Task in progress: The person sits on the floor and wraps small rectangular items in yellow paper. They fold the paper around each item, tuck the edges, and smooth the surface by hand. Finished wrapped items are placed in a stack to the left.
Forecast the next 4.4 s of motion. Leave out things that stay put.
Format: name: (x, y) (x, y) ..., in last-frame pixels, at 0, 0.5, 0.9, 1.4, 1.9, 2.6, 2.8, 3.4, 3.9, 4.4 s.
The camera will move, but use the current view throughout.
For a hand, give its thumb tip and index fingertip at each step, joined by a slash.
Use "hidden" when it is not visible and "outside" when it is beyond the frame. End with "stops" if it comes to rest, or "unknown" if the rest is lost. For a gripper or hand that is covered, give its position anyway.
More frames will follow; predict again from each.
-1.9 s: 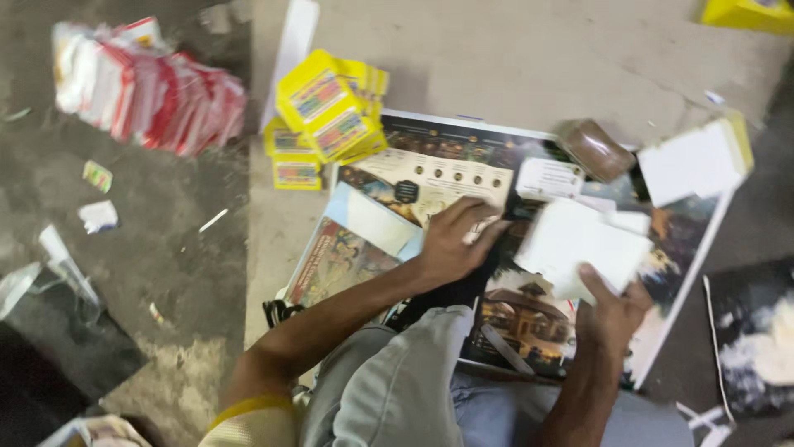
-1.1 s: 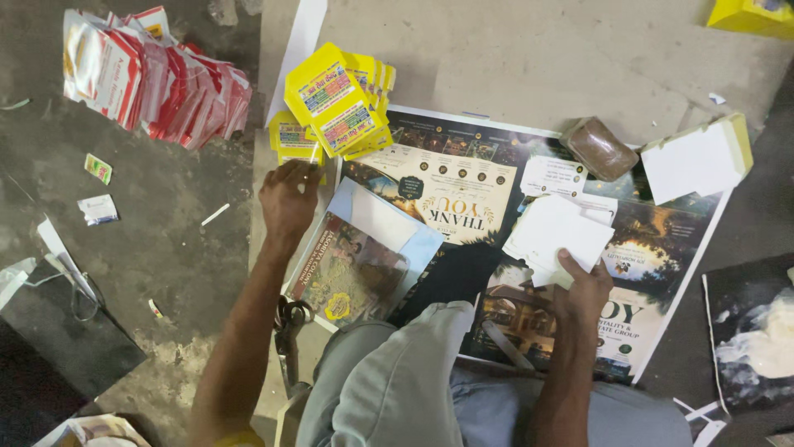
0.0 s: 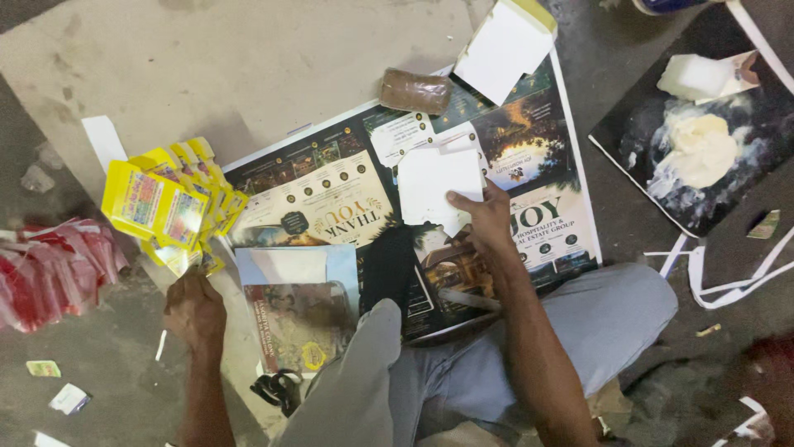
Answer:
bundle of yellow-and-white paper blanks: (440, 186) (439, 186) (451, 184) (418, 187) (413, 212) (404, 210) (391, 202) (419, 218) (405, 209) (426, 192)
single yellow-and-white paper blank: (181, 255) (334, 190) (406, 170) hidden hidden hidden hidden hidden hidden hidden
left hand: (202, 270)/(202, 269) (350, 207)/(343, 222) (386, 197)/(395, 209) (391, 216)/(344, 181) (402, 221)/(391, 190) (382, 219)/(393, 197) (375, 209)/(383, 179) (401, 210)/(414, 198) (368, 199)/(380, 181) (391, 206)/(400, 186)
right hand: (449, 196)/(455, 176) (448, 196)/(456, 181) (455, 189)/(458, 179) (437, 204)/(443, 183) (431, 217)/(433, 167) (419, 219)/(424, 174) (397, 192)/(394, 169) (414, 207)/(410, 195) (426, 215)/(415, 196) (446, 195)/(452, 170)

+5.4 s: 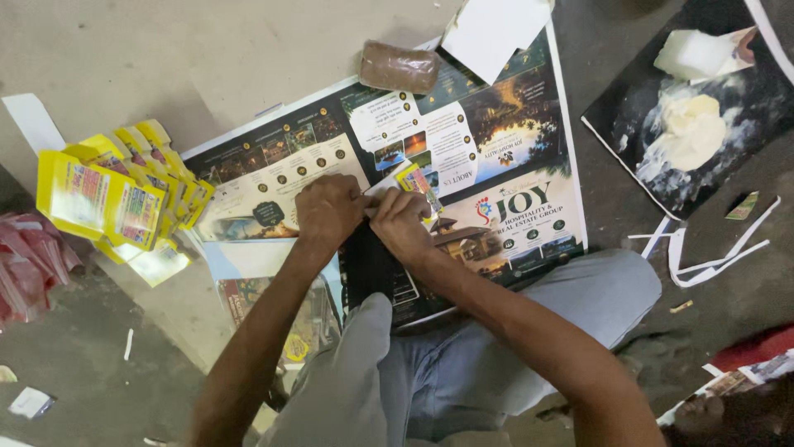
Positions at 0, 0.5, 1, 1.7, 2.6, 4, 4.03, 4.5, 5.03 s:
bundle of yellow-and-white paper blanks: (404, 192) (387, 210) (373, 225) (373, 226) (400, 201) (404, 199) (403, 198) (397, 200) (395, 202)
brown taped block: (398, 67) (398, 67) (398, 67) (398, 67) (398, 67) (430, 130) (439, 144) (439, 196) (428, 181)
left hand: (369, 196)/(353, 200) (383, 226)/(386, 226) (368, 224)/(373, 212) (361, 256)/(381, 246) (398, 239)/(409, 222) stops
right hand: (378, 203)/(407, 204) (396, 238)/(408, 231) (379, 243)/(370, 210) (384, 227)/(371, 202) (434, 224)/(411, 202) (422, 145)/(410, 109) (428, 151)/(421, 120) (433, 214)/(441, 203) (423, 189)/(431, 164)

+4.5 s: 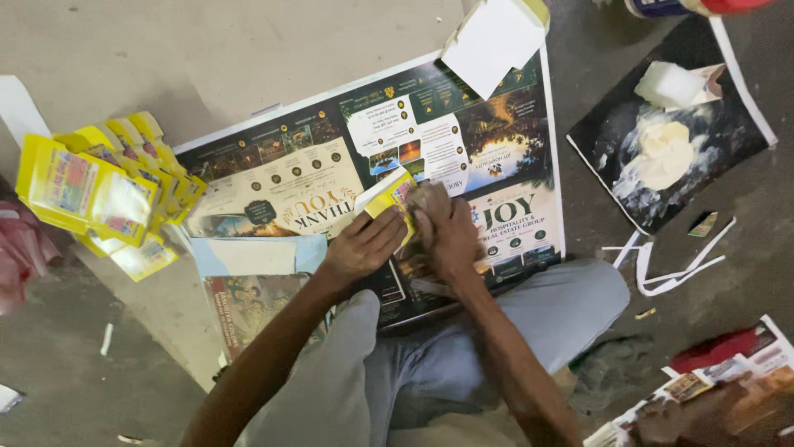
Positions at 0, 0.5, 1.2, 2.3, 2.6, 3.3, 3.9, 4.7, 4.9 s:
bundle of yellow-and-white paper blanks: (388, 205) (386, 206) (394, 203) (394, 202) (413, 194) (397, 208) (383, 210) (396, 207) (386, 210)
brown taped block: (428, 202) (419, 187) (469, 187) (397, 93) stops
left hand: (389, 241)/(401, 225) (389, 240)/(401, 223) (398, 244)/(407, 231) (375, 191)/(366, 159) (389, 194)/(373, 153) (380, 209)/(380, 195) (369, 205)/(374, 188) (374, 194)/(371, 187) (373, 194)/(357, 185)
right hand: (422, 219)/(430, 209) (414, 196)/(423, 172) (462, 210)/(480, 183) (393, 229)/(420, 191) (423, 196)/(424, 182) (408, 221)/(418, 190) (409, 212)/(409, 211) (413, 197)/(423, 199) (401, 207)/(414, 216)

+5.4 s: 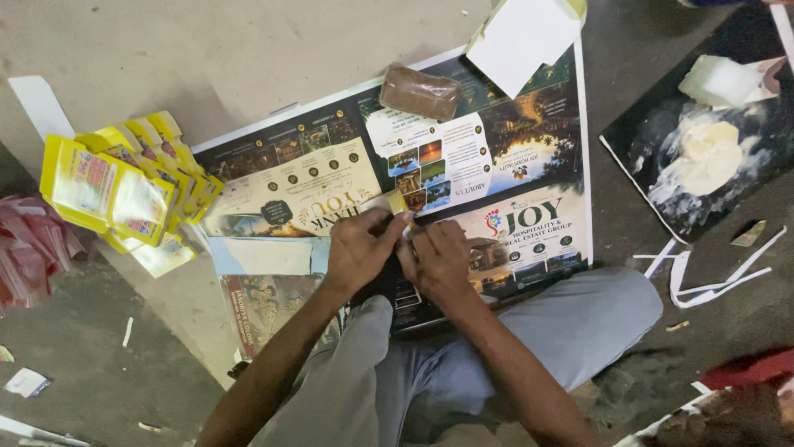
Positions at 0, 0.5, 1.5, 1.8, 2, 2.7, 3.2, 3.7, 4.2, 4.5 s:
bundle of yellow-and-white paper blanks: (392, 214) (389, 233) (400, 237) (402, 208) (405, 199) (412, 206) (417, 210) (389, 211) (421, 216) (438, 215)
left hand: (405, 222)/(392, 231) (385, 224)/(387, 231) (398, 271)/(398, 234) (433, 261)/(426, 220) (433, 256)/(432, 205) (433, 234)/(432, 192) (434, 243)/(414, 179) (407, 238)/(359, 179) (422, 232)/(440, 157) (426, 256)/(440, 174)
right hand: (404, 242)/(411, 239) (384, 255)/(370, 198) (403, 254)/(380, 202) (438, 220)/(428, 236) (431, 205)/(422, 230) (509, 149)/(473, 172) (426, 191)/(441, 179) (402, 210)/(410, 200) (421, 212)/(436, 184) (463, 173)/(463, 174)

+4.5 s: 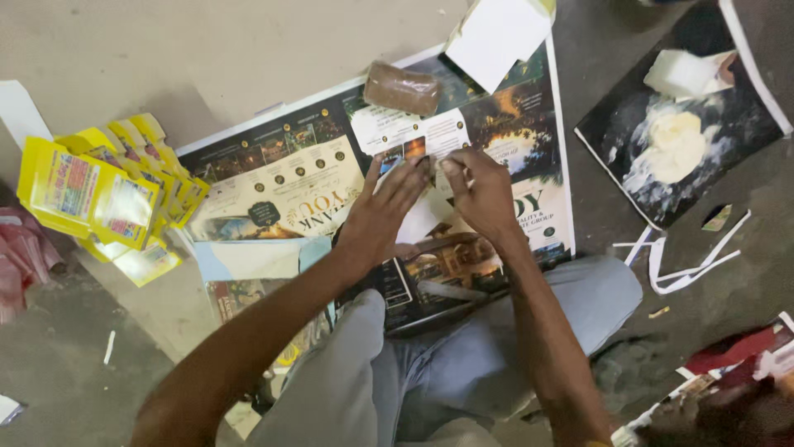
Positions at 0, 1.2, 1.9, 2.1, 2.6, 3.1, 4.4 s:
bundle of yellow-and-white paper blanks: (424, 211) (418, 204) (405, 207) (402, 208) (403, 210) (397, 212) (391, 205)
brown taped block: (401, 89) (391, 98) (436, 193) (413, 209) (428, 204) (422, 186) (388, 93)
left hand: (414, 253)/(424, 171) (434, 249)/(422, 178) (403, 250)/(414, 168) (400, 251)/(417, 168) (391, 255)/(417, 169) (403, 277)/(390, 212) (353, 239)/(340, 213)
right hand: (447, 168)/(447, 169) (355, 106)/(373, 39) (411, 210)/(440, 172) (406, 220)/(428, 191) (416, 212)/(445, 182) (416, 194)/(443, 154) (387, 217)/(415, 172)

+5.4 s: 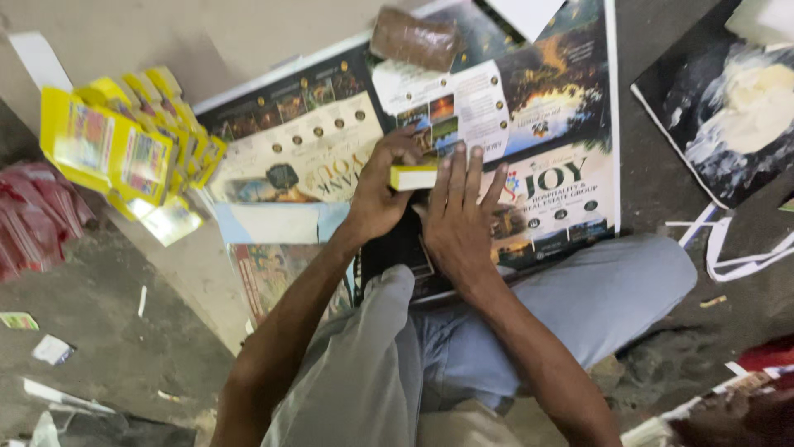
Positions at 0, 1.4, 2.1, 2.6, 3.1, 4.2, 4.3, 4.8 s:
bundle of yellow-and-white paper blanks: (416, 178) (419, 205) (437, 181) (443, 171) (423, 180) stops
left hand: (420, 177)/(410, 154) (399, 192)/(406, 187) (435, 173)/(432, 141) (445, 203)/(429, 168) (424, 208)/(416, 194) (428, 221)/(443, 204) (438, 221)/(445, 203) (446, 223)/(442, 210)
right hand: (420, 204)/(445, 158) (428, 213)/(451, 178) (454, 181)/(464, 168) (451, 177)/(464, 167) (444, 188)/(455, 187) (452, 182)/(455, 162) (442, 178)/(450, 165) (441, 166)/(443, 162)

